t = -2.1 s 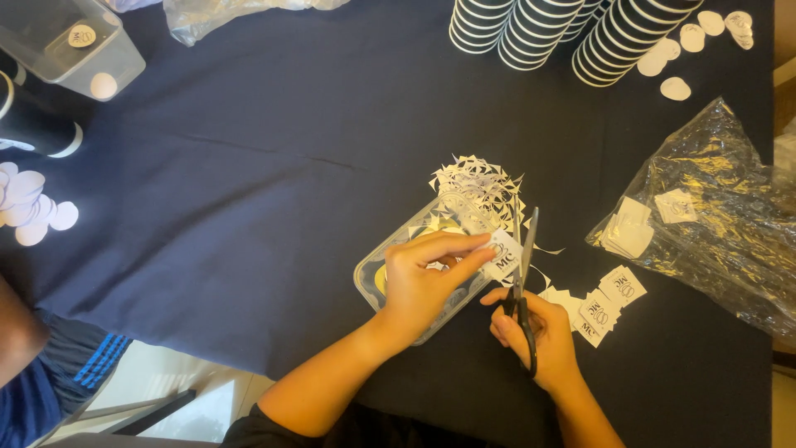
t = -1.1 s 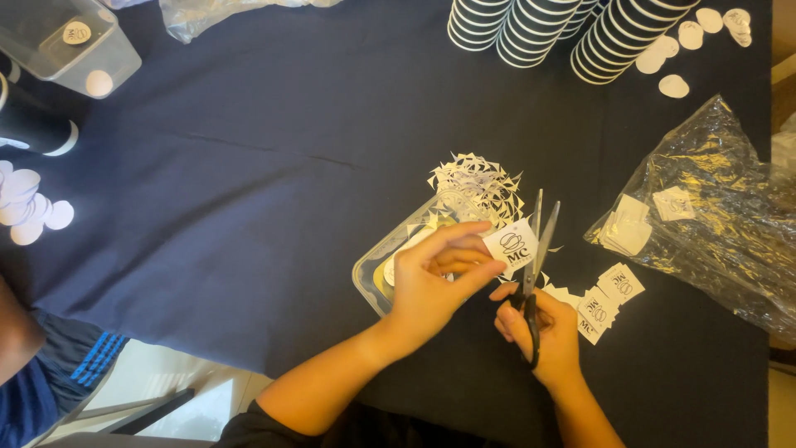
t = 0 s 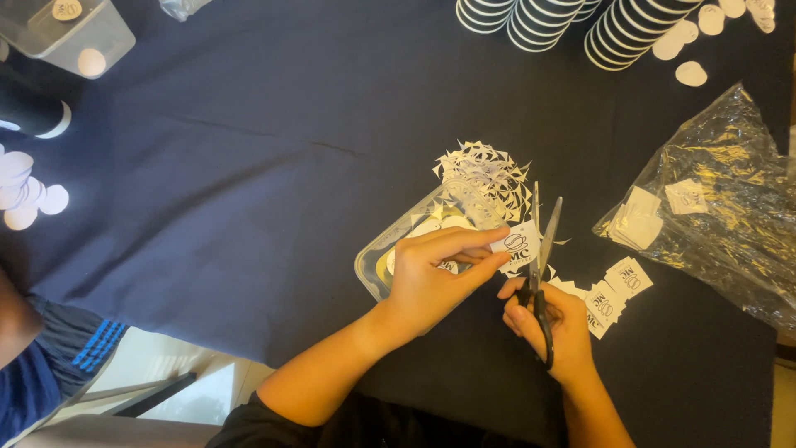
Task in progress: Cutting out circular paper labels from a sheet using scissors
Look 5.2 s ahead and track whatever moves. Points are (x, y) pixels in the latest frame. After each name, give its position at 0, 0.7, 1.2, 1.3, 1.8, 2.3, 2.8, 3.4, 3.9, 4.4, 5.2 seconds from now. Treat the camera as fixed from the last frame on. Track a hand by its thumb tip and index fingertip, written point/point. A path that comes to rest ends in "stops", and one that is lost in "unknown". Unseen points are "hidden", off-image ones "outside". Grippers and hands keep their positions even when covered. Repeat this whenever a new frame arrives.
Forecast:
left hand: (504, 256)/(505, 231) (502, 251)/(499, 221) (497, 247)/(496, 219) (501, 250)/(500, 221) (498, 248)/(497, 215) (503, 248)/(503, 225) (501, 251)/(505, 227) (503, 252)/(498, 219) (505, 256)/(503, 230) stops
right hand: (509, 306)/(501, 297) (517, 307)/(514, 309) (510, 309)/(505, 303) (511, 308)/(506, 305) (512, 305)/(511, 306) (514, 302)/(510, 296) (517, 299)/(510, 292) (512, 303)/(508, 299) (512, 304)/(502, 292) (513, 302)/(508, 296) (513, 304)/(506, 298)

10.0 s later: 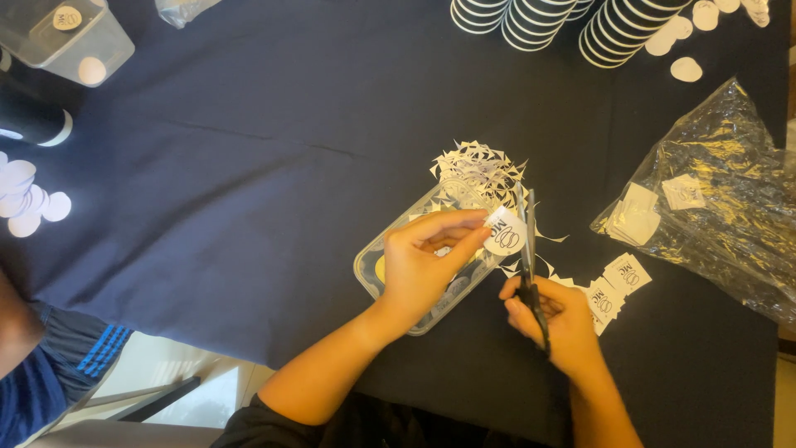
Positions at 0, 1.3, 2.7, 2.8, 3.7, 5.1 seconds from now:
white paper label with MC logo: (505, 233) (509, 245) (505, 247) (504, 248) (504, 251) (516, 237)
left hand: (486, 234)/(486, 215) (496, 248)/(499, 228) (492, 243)/(500, 229) (492, 243)/(500, 229) (492, 247)/(499, 235) (498, 246)/(496, 225)

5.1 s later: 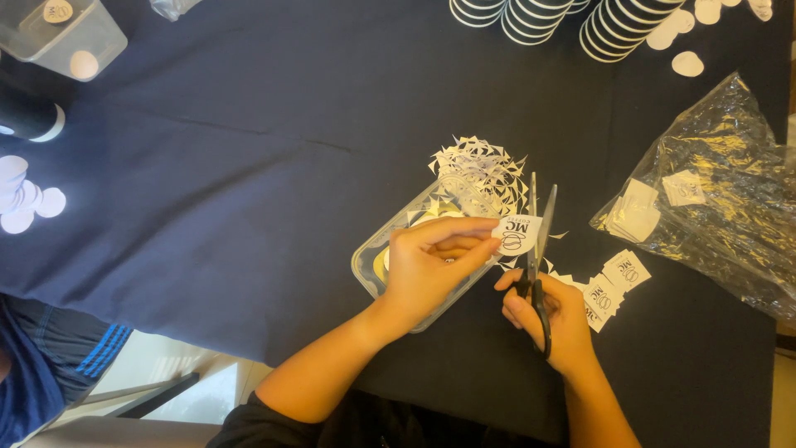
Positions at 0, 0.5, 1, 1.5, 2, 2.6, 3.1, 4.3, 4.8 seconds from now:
white paper label with MC logo: (516, 235) (517, 242) (520, 245) (517, 243) (514, 243) (513, 245) (508, 241) (507, 247) (506, 248)
left hand: (498, 244)/(496, 223) (495, 249)/(493, 233) (497, 257)/(496, 241) (496, 253)/(494, 238) (494, 250)/(495, 234) stops
right hand: (507, 296)/(499, 290) (505, 310)/(497, 294) (507, 304)/(498, 293) (509, 304)/(504, 298) (506, 305)/(501, 295) (512, 305)/(511, 302) (500, 308)/(498, 296) (506, 309)/(499, 299) (506, 307)/(505, 304)

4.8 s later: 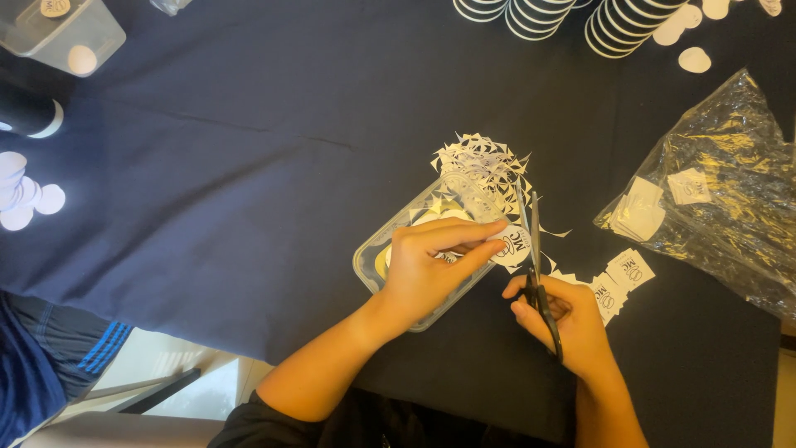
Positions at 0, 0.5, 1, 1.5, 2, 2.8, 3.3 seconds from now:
black-handled scissors: (535, 277) (539, 278) (536, 278) (570, 242) (555, 248) (537, 272) (545, 251)
white paper label with MC logo: (510, 246) (509, 247) (509, 238) (475, 241) hidden hidden hidden
left hand: (501, 246)/(501, 227) (501, 246)/(503, 228) (502, 236)/(504, 216) (468, 218)/(475, 199) (511, 309)/(506, 227) (448, 239)/(481, 206) (471, 256)/(485, 207)
right hand: (509, 306)/(507, 302) (520, 309)/(521, 312) (517, 305)/(522, 318) (546, 260)/(543, 262) (523, 271)/(527, 261) (533, 315)/(546, 275) (526, 274)/(537, 260)

